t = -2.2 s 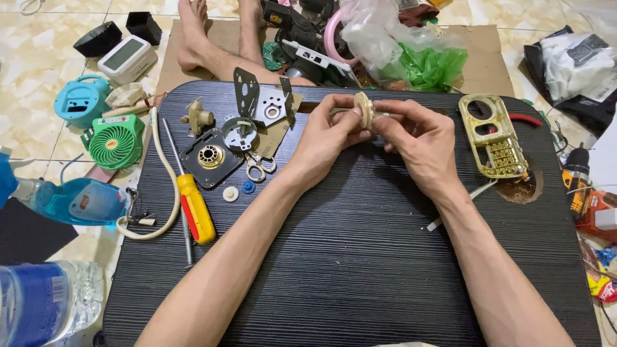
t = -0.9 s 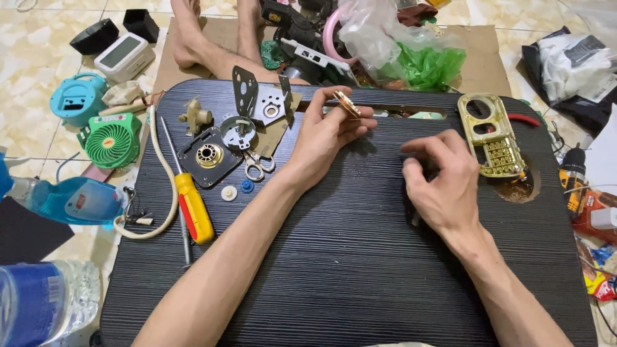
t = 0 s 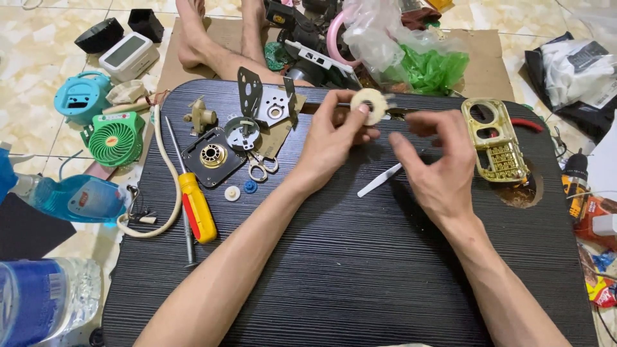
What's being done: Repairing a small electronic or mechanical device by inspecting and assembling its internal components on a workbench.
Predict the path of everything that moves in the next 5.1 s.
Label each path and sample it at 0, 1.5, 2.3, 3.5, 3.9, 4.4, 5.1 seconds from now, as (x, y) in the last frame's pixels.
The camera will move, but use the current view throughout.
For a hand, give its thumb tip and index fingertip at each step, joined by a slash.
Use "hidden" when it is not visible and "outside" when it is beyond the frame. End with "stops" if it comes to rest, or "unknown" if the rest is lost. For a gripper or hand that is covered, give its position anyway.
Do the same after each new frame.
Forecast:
cream plastic spool with copper winding: (368, 106) (357, 108) (354, 111) (350, 107) (348, 108) (352, 106) (350, 112)
metal tweezers: (383, 178) (398, 164) (411, 115) (408, 133) (415, 130) (413, 126) (413, 125)
left hand: (361, 107)/(359, 95) (353, 110)/(358, 93) (353, 113)/(356, 96) (350, 109)/(349, 97) (346, 108)/(345, 96) (351, 110)/(350, 97) (350, 113)/(354, 100)
right hand: (392, 133)/(405, 118) (391, 165)/(393, 154) (409, 116)/(406, 105) (382, 127)/(396, 130) (393, 125)/(407, 126) (389, 124)/(404, 121) (401, 120)/(410, 115)

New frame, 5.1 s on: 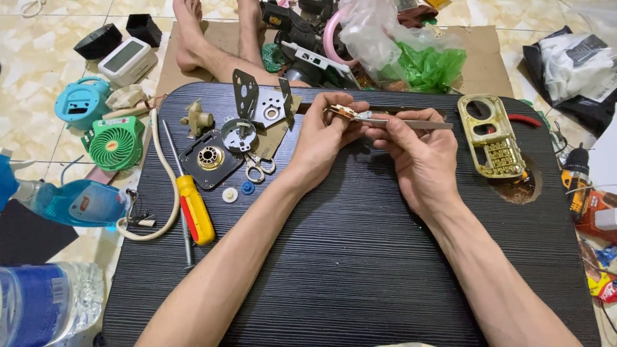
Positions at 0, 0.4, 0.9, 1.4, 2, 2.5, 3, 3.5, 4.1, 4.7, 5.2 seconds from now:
left hand: (343, 113)/(347, 99) (342, 111)/(347, 99) (344, 116)/(355, 104) (346, 116)/(359, 107) (349, 111)/(357, 103) (355, 114)/(365, 105) (352, 112)/(365, 101) (350, 112)/(361, 94) (348, 113)/(359, 95) (351, 116)/(360, 96) (349, 113)/(347, 95)
right hand: (393, 119)/(403, 114) (387, 122)/(399, 121) (384, 119)/(396, 119) (402, 114)/(405, 115) (398, 113)/(405, 112) (397, 117)/(401, 113) (404, 111)/(412, 115) (405, 110)/(413, 116) (397, 113)/(408, 118) (403, 116)/(411, 124) (412, 108)/(418, 118)

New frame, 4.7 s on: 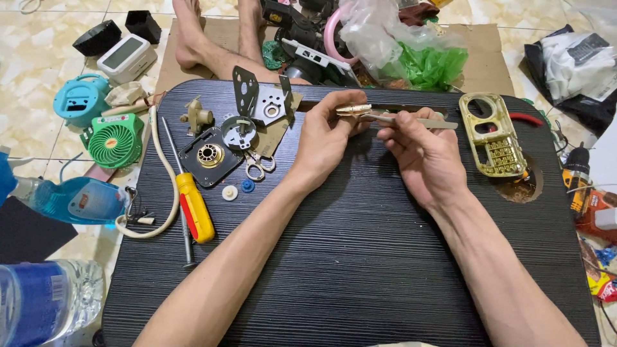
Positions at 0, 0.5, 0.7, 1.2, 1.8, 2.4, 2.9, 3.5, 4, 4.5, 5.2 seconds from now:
cream plastic spool with copper winding: (354, 110) (350, 109) (350, 111) (352, 111) (351, 95) (398, 110) (374, 112) (370, 113) (369, 116) (366, 119) (365, 120)
metal tweezers: (410, 120) (415, 118) (414, 119) (417, 118) (419, 115) (437, 117) (433, 129) (447, 134) (432, 115) (429, 118) (423, 120)
left hand: (352, 114)/(362, 94) (350, 111)/(348, 93) (344, 113)/(336, 88) (343, 111)/(326, 82) (357, 103)/(342, 85) (376, 121)/(374, 107) (370, 122)/(370, 111) (365, 121)/(366, 111) (362, 125)/(366, 114) stops
right hand: (405, 115)/(412, 123) (414, 107)/(420, 116) (407, 110)/(414, 116) (415, 108)/(424, 116) (401, 122)/(401, 121) (396, 118)/(409, 105) (426, 102)/(420, 100) (494, 94)/(426, 110) (418, 111)/(419, 109) (410, 114)/(413, 112) (405, 116)/(406, 116)

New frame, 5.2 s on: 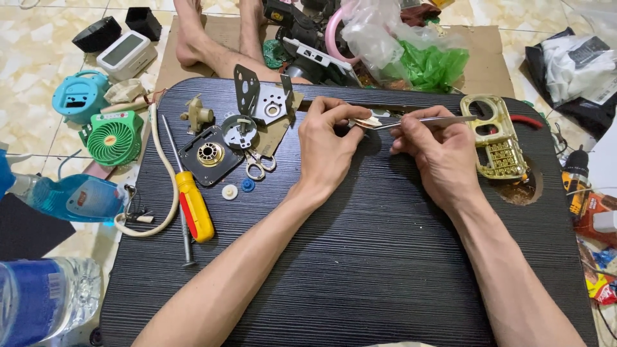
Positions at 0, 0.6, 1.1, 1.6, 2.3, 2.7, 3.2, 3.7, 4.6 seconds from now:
metal tweezers: (424, 122) (429, 120) (431, 117) (420, 120) (420, 123) (427, 119) (424, 119) (421, 122) (434, 132)
right hand: (406, 118)/(407, 118) (415, 116)/(416, 120) (418, 113)/(416, 111) (402, 120)/(402, 115) (407, 118)/(403, 120) (418, 113)/(412, 113) (412, 112)/(405, 112) (402, 116)/(399, 118) (431, 119)/(429, 124)

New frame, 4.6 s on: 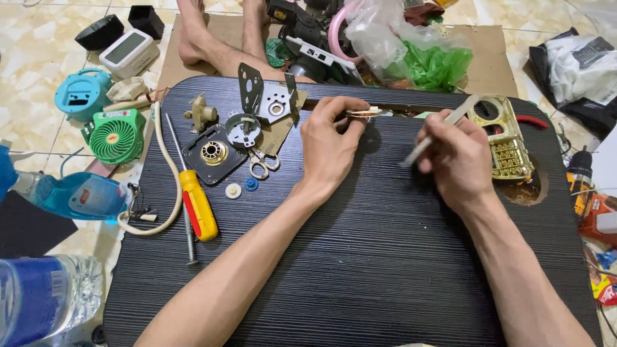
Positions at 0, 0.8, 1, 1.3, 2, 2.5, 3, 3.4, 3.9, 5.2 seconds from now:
cream plastic spool with copper winding: (364, 113) (362, 117) (363, 117) (373, 115) (371, 117) (362, 118) (366, 126) (365, 124) stops
metal tweezers: (439, 131) (453, 184) stops
left hand: (362, 119)/(369, 109) (362, 122)/(370, 112) (362, 125)/(372, 112) (368, 125)/(372, 114) (375, 124)/(370, 112) (368, 121)/(361, 94) (369, 132)/(369, 102) (369, 129)/(367, 99) (369, 131)/(369, 102) (367, 126)/(365, 95)
right hand: (436, 118)/(433, 123) (372, 125)/(377, 110) (374, 120)/(374, 122) (390, 117)/(390, 119) (454, 95)/(451, 101) (409, 117)/(399, 117) (463, 88)/(450, 90) (393, 127)/(394, 138) (461, 86)/(445, 96) (389, 128)/(399, 127)

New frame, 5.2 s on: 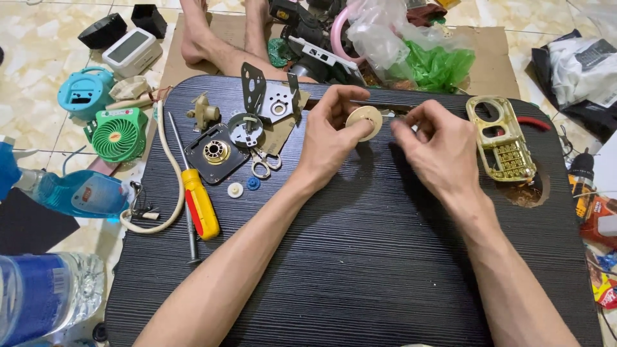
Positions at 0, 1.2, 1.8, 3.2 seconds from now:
right hand: (392, 127)/(402, 126) (388, 126)/(398, 124) (434, 89)/(412, 131) (418, 100)/(404, 125)

